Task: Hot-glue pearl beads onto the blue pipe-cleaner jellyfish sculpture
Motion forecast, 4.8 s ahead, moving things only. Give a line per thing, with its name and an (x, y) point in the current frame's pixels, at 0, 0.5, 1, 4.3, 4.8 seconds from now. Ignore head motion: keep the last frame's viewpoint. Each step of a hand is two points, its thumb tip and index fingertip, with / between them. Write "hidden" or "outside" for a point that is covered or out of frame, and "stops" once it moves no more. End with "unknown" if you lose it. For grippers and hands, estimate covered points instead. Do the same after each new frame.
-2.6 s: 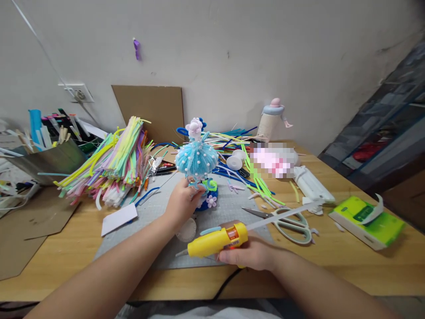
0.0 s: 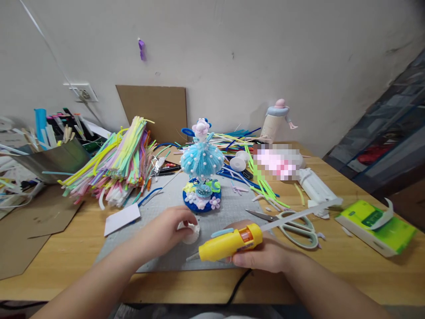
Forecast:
left hand: (190, 228)/(197, 228) (191, 234)/(198, 236) (186, 228)/(192, 232) (185, 217)/(184, 217) (185, 216)/(183, 217)
right hand: (233, 263)/(229, 260) (231, 256)/(229, 256) (230, 251)/(229, 250) unknown

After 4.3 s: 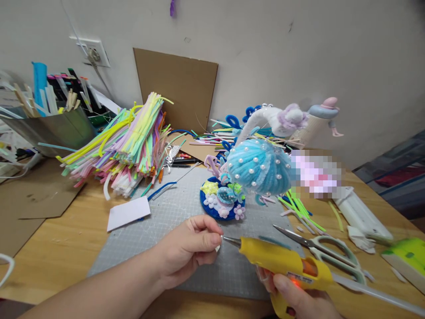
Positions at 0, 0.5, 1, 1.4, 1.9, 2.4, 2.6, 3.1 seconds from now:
yellow hot glue gun: hidden hidden hidden (298, 303) (318, 311) (324, 314) (322, 313) (325, 314)
left hand: (223, 239)/(217, 234) (223, 238)/(216, 234) (221, 229)/(214, 227) (226, 211)/(225, 210) (233, 204)/(231, 202) stops

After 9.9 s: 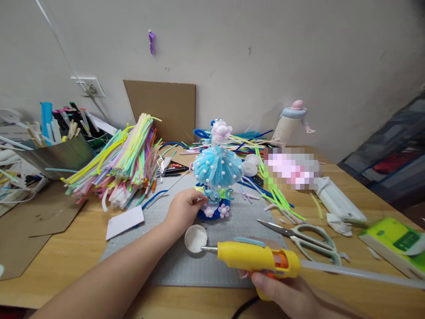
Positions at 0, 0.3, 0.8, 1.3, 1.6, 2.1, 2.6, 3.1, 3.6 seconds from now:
yellow hot glue gun: (260, 260) (259, 259) (259, 259) (259, 259) (259, 258) (260, 259) (256, 262) (252, 256) (250, 250)
left hand: (203, 201)/(208, 200) (203, 201)/(207, 201) (203, 201)/(207, 200) (203, 201)/(207, 203) (202, 199)/(206, 199) (199, 202)/(208, 203) (196, 210)/(197, 210) (188, 239)/(191, 244) (189, 233)/(195, 234)
right hand: (252, 278)/(244, 271) (253, 279)/(244, 271) (252, 277)/(244, 270) (252, 278)/(244, 269) (251, 274)/(243, 268) (253, 277)/(243, 268) (252, 281)/(244, 274) (247, 271)/(241, 269) (242, 263)/(239, 266)

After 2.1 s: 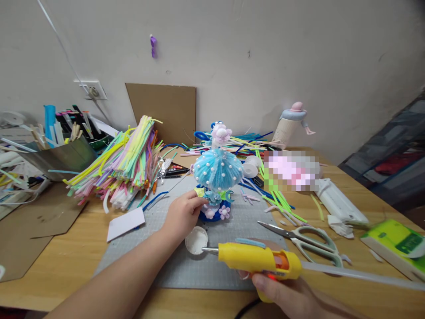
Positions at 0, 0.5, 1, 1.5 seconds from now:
yellow hot glue gun: (260, 261) (256, 264) (253, 258) (250, 252)
left hand: (200, 204)/(208, 204) (196, 212)/(198, 211) (189, 240)/(192, 245) (190, 235)/(196, 236)
right hand: (253, 279)/(244, 270) (253, 283)/(245, 276) (248, 273)/(242, 271) (243, 265)/(240, 268)

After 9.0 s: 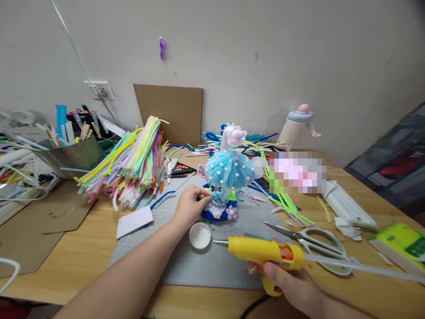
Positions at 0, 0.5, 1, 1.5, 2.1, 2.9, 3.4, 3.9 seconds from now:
yellow hot glue gun: (267, 253) (267, 252) (264, 255) (261, 247) (258, 246) (279, 251) (264, 244) hidden
left hand: (209, 197)/(210, 197) (211, 197)/(211, 198) (198, 236)/(200, 238) (200, 240)/(206, 243) (202, 241)/(208, 246) (207, 226)/(204, 222) (203, 223)/(201, 220) (207, 226)/(206, 222)
right hand: (263, 262)/(253, 261) (263, 264)/(253, 261) (260, 268)/(251, 267) (257, 259)/(247, 261) (254, 256)/(245, 261) (267, 261)/(255, 257) (257, 252)/(242, 253) unknown

